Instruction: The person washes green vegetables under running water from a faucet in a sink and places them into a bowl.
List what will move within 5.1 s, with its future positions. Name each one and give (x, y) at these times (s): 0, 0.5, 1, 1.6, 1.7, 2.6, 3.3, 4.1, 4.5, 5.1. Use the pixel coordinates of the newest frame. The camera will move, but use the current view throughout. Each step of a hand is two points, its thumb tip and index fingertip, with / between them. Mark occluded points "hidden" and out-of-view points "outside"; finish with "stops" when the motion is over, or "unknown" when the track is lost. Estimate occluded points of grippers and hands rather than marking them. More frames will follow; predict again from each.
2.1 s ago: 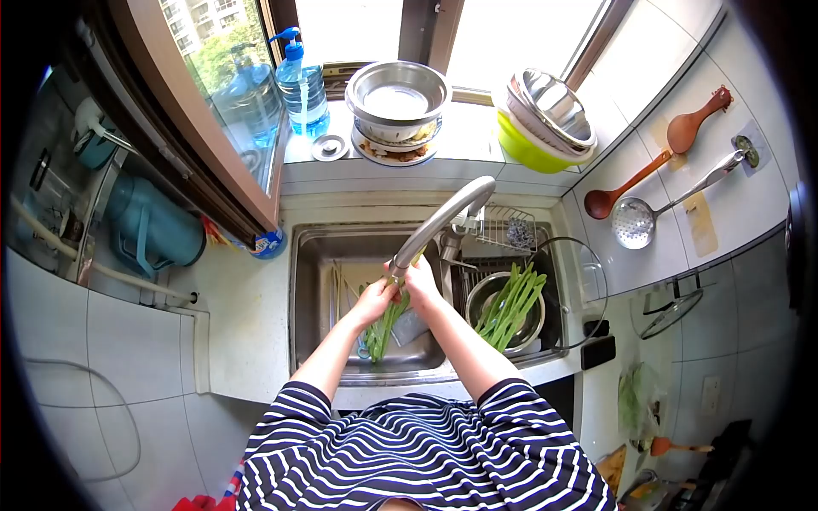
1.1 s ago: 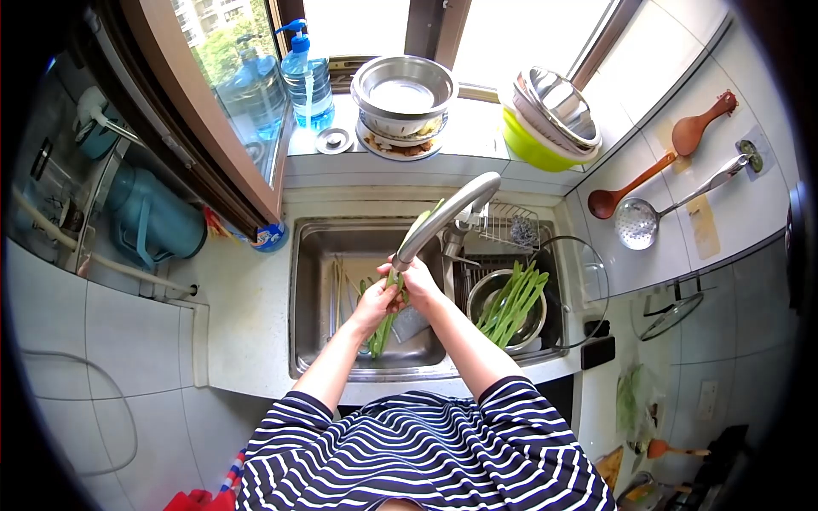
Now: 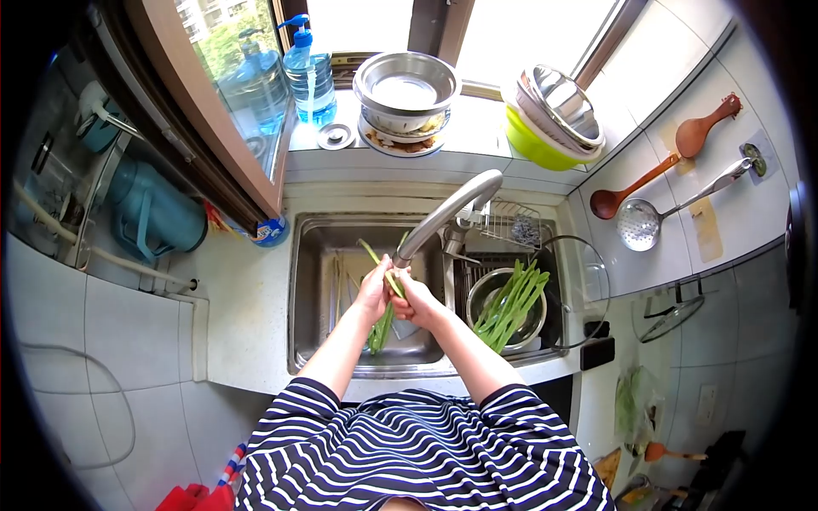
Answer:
first bunch of long green vegetables: (387, 273) (386, 264) (390, 287) (395, 291) (394, 291) (395, 258) (405, 250) (394, 259) (388, 276) (390, 272)
left hand: (384, 258)/(402, 265) (385, 261)/(395, 279) (398, 288)/(397, 292) (401, 282)/(403, 299) (403, 282)/(404, 301) (401, 272)/(405, 287) (409, 277)/(412, 279) (395, 288)/(399, 295) (377, 290)/(383, 295) (396, 275)/(400, 276)
right hand: (400, 269)/(396, 292) (400, 276)/(397, 275) (388, 251)/(386, 269) (395, 253)/(394, 257) (396, 252)/(396, 259) (395, 249)/(390, 252) (404, 235)/(399, 242) (390, 253)/(388, 256) (387, 274)/(385, 276) (397, 296)/(401, 277)

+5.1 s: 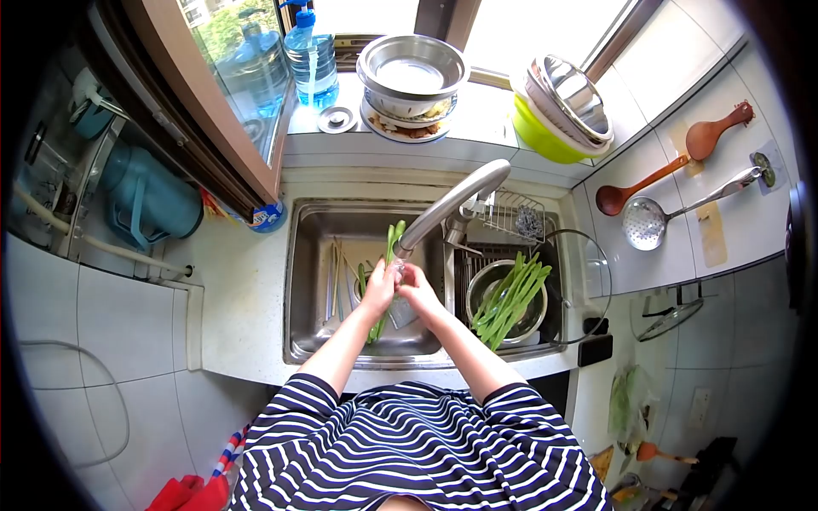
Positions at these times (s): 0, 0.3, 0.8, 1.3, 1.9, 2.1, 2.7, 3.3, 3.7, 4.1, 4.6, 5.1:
first bunch of long green vegetables: (390, 261) (388, 275) (384, 281) (386, 282) (397, 268) (412, 267) (390, 272) (388, 264) (406, 259) (401, 271) (388, 274) (381, 290)
left hand: (396, 265)/(400, 266) (394, 279)/(393, 269) (389, 292)/(386, 291) (395, 286)/(387, 279) (401, 268)/(397, 262) (410, 258)/(407, 249) (382, 272)/(384, 287) (380, 275)/(387, 279) (403, 256)/(412, 263) (379, 286)/(385, 278) (380, 293)/(382, 287) (391, 302)/(393, 289)
right hand: (396, 286)/(401, 267) (392, 242)/(390, 246) (389, 247)/(383, 253) (391, 247)/(388, 246) (405, 242)/(401, 234) (422, 234)/(419, 237) (404, 234)/(403, 236) (410, 226)/(406, 223) (420, 222)/(419, 220) (415, 227)/(413, 225) (400, 233)/(399, 224) (385, 242)/(384, 266)

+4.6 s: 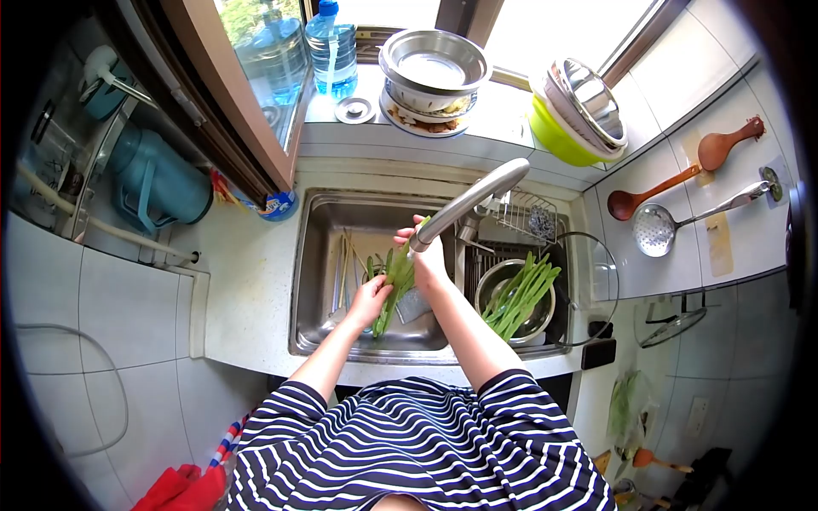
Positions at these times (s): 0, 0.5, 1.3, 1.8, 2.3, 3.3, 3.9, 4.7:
first bunch of long green vegetables: (400, 268) (393, 284) (429, 295) (506, 294) (537, 301) hidden hidden hidden
second bunch of long green vegetables: (382, 308) (382, 308) (382, 308) (382, 308) (382, 308) (390, 276) (387, 277) (400, 277)
left hand: (391, 287)/(393, 281) (401, 297)/(404, 283) (422, 308)/(419, 302) (494, 311)/(490, 301) (534, 318)/(536, 301) (378, 297)/(368, 295) (374, 296)/(368, 293) (392, 302)/(386, 293)
right hand: (415, 227)/(414, 218) (400, 235)/(397, 260) (427, 289)/(427, 282) (507, 294)/(514, 286) (536, 321)/(543, 312) (397, 304)/(396, 304) (392, 303)/(394, 301) (404, 267)/(409, 270)

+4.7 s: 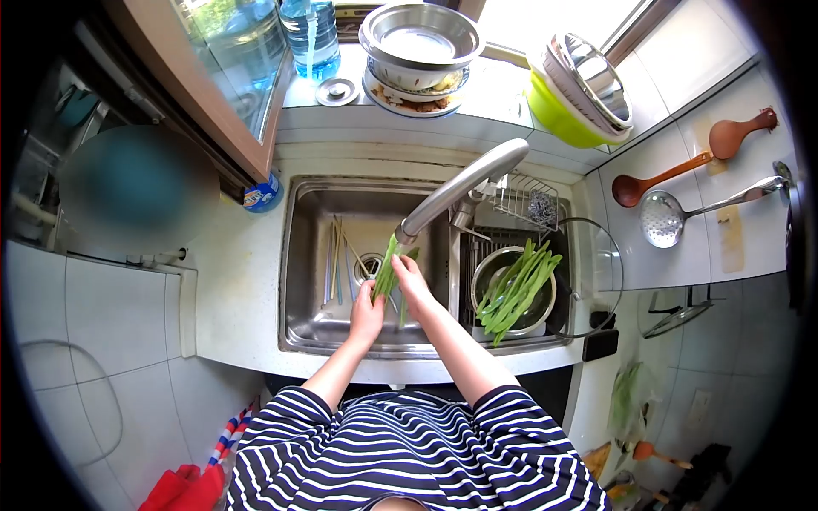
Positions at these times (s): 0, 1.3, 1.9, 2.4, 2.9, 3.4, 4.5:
second bunch of long green vegetables: (387, 271) (391, 276) (400, 268) (398, 274) (402, 263) (397, 252) (405, 245)
left hand: (382, 295)/(376, 285) (388, 284)/(390, 291) (407, 232)/(412, 244) (404, 252)/(411, 246) (401, 252)/(403, 262) (393, 251)/(402, 258) (404, 258)/(408, 269)
right hand: (394, 257)/(400, 260) (385, 222)/(384, 237) (410, 217)/(409, 210) (411, 215)/(411, 207) (421, 202)/(416, 192) (398, 223)/(388, 224) (414, 209)/(409, 203)

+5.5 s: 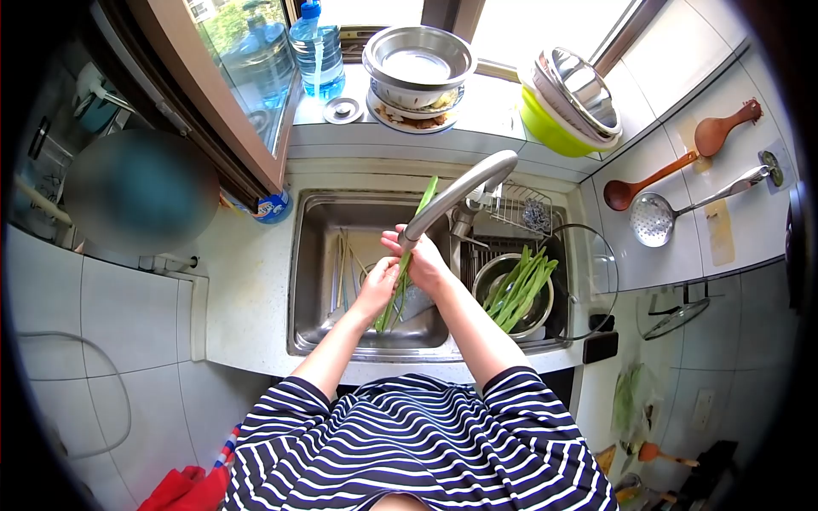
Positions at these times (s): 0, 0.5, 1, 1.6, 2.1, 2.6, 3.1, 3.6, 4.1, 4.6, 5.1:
second bunch of long green vegetables: (405, 259) (407, 255) (401, 261) (398, 260) (401, 257) (411, 239) (391, 269) (398, 261) (397, 273) stops
left hand: (399, 265)/(404, 262) (402, 250)/(401, 257) (391, 266)/(400, 270) (389, 267)/(400, 274) (394, 258)/(405, 264) (400, 231)/(409, 242) (381, 282)/(378, 292) (391, 270)/(390, 276) (397, 294)/(389, 296) (389, 291)/(384, 285) (402, 287)/(402, 290)
right hand: (403, 232)/(400, 229) (407, 227)/(400, 228) (400, 243)/(391, 244) (392, 252)/(388, 246) (400, 235)/(397, 230) (404, 220)/(401, 216) (393, 242)/(393, 244) (399, 242)/(397, 238) (398, 237)/(401, 240) (404, 230)/(400, 227) (397, 230)/(393, 232)

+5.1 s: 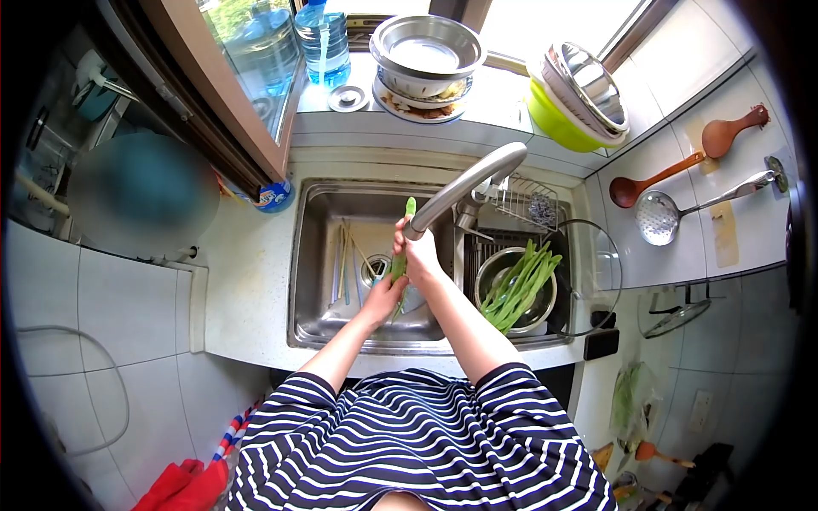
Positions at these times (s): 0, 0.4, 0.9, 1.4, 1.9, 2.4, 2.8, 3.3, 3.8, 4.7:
left hand: (405, 279)/(406, 282) (399, 291)/(402, 284) (401, 287)/(396, 280) (406, 248)/(408, 255) (415, 243)/(418, 240) (404, 247)/(408, 255) (397, 268)/(397, 269) (397, 259)/(390, 262) (426, 243)/(424, 256) (401, 272)/(399, 274)
right hand: (402, 221)/(398, 223) (404, 216)/(399, 227) (392, 226)/(390, 238) (413, 221)/(415, 213) (424, 214)/(425, 209) (403, 226)/(397, 225) (403, 213)/(386, 229) (413, 218)/(404, 217) (435, 208)/(428, 211) (411, 228)/(411, 228)

